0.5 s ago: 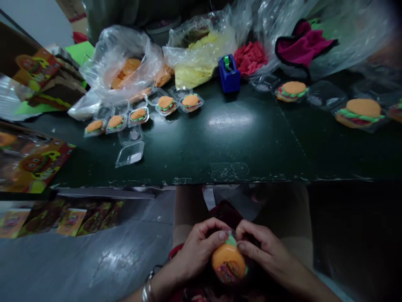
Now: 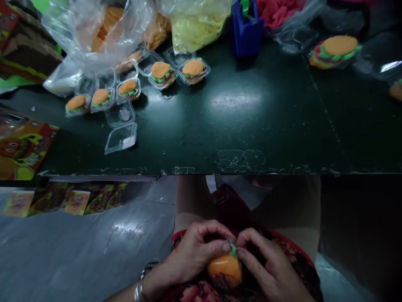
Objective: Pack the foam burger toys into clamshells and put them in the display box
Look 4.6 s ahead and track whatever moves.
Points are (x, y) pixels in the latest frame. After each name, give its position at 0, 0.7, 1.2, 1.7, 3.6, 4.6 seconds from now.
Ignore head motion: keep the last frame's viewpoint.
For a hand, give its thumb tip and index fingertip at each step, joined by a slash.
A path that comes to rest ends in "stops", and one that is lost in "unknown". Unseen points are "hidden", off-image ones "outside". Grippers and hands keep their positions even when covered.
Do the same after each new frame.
foam burger in labelled clamshell: (225, 268) (216, 237) (230, 238) (247, 206) (207, 123) (227, 125)
left hand: (233, 247)/(235, 245) (213, 213)/(213, 216) (218, 228)/(226, 215) (235, 217)/(229, 186) (193, 118)/(199, 114) (215, 123)/(206, 107)
right hand: (239, 248)/(239, 256) (229, 221)/(232, 231) (250, 224)/(258, 241) (280, 209)/(275, 224) (246, 13)/(246, 20) (246, 138)/(246, 154)

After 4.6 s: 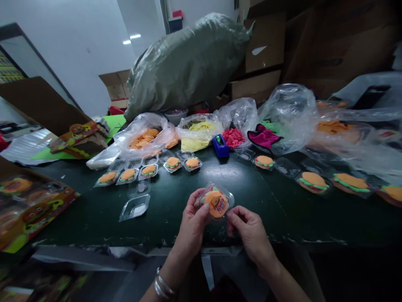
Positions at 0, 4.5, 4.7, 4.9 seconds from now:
foam burger in labelled clamshell: (215, 203) (32, 195) (34, 200) (34, 200)
left hand: (209, 202)/(204, 192) (61, 188)/(60, 185) (124, 196)/(124, 199) (131, 194)/(128, 197)

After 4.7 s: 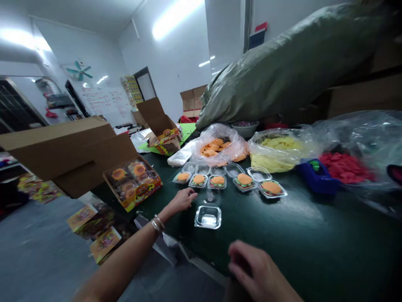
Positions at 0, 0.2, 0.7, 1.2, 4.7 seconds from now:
clear plastic clamshell: (209, 211) (209, 211) (242, 224) (339, 287) (291, 223)
left hand: (198, 194)/(197, 197) (204, 195)/(201, 197) (244, 211)/(239, 211) (381, 265)/(360, 256) unknown
right hand: (231, 270)/(226, 267) (221, 234)/(213, 213) (271, 257)/(270, 233) outside (302, 231)/(291, 221)

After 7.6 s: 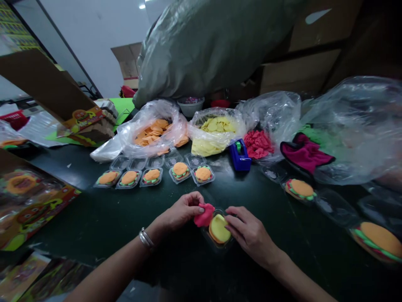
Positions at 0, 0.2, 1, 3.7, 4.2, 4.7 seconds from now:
red foam tomato slice: (204, 215) (206, 214) (218, 225) hidden (208, 220) (208, 220)
green foam lettuce leaf: hidden hidden hidden hidden (304, 132) (202, 210)
left hand: (207, 212)/(202, 206) (209, 212)/(204, 205) (214, 219)/(218, 221) unknown
right hand: (229, 224)/(224, 221) (230, 226)/(225, 223) (234, 239)/(226, 225) unknown

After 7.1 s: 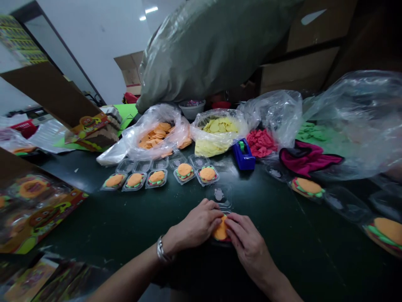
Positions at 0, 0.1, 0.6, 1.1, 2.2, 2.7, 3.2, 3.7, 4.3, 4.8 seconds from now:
clear plastic clamshell: (220, 221) (220, 221) (220, 221) (220, 221) (220, 221) (225, 217) (229, 230) (230, 234) (236, 244) (228, 235)
orange foam top bun: (220, 228) (223, 228) (224, 227) (223, 228) (225, 235) (225, 235) (232, 242) (235, 248) (237, 248) (231, 248)
left hand: (222, 222)/(226, 222) (223, 229)/(225, 215) (216, 232)/(223, 217) (209, 229)/(218, 228) (220, 228)/(223, 211) (210, 196)/(213, 192) (210, 254)/(244, 245) (229, 255)/(234, 234) (239, 267)/(241, 233) (223, 239)/(220, 218)
right hand: (231, 231)/(223, 221) (233, 233)/(226, 220) (232, 234)/(228, 219) (230, 234)/(227, 219) (245, 224)/(242, 212) (233, 236)/(243, 203) (240, 255)/(241, 215) (240, 257)/(232, 226) (245, 265)/(237, 236) (240, 265)/(234, 240)

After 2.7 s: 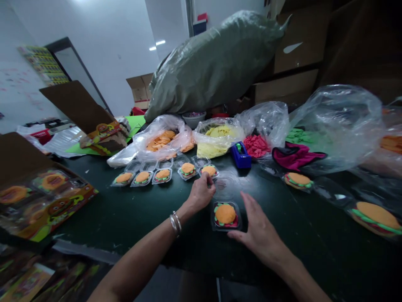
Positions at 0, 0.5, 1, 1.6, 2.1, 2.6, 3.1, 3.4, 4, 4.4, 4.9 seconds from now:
clear plastic clamshell: (225, 210) (229, 219) (230, 223) (235, 231) (228, 225) (230, 238) (235, 243) outside outside outside outside
green foam lettuce leaf: (223, 217) hidden hidden hidden hidden (229, 226) (233, 232) outside outside outside outside
orange foam top bun: (225, 213) (230, 218) (232, 223) (234, 222) (229, 225) (230, 242) (236, 250) outside outside outside outside
left hand: (211, 188)/(213, 183) (211, 232)/(240, 219) (228, 233)/(232, 215) (237, 239)/(238, 213) (222, 220)/(220, 205) (228, 224)/(227, 222) (227, 224)/(225, 228) outside outside outside outside
right hand: (232, 221)/(239, 189) (239, 238)/(239, 201) (238, 237)/(231, 209) (243, 245)/(235, 219) (239, 245)/(233, 223) (242, 245)/(229, 225) (252, 246)/(247, 222) outside outside outside outside

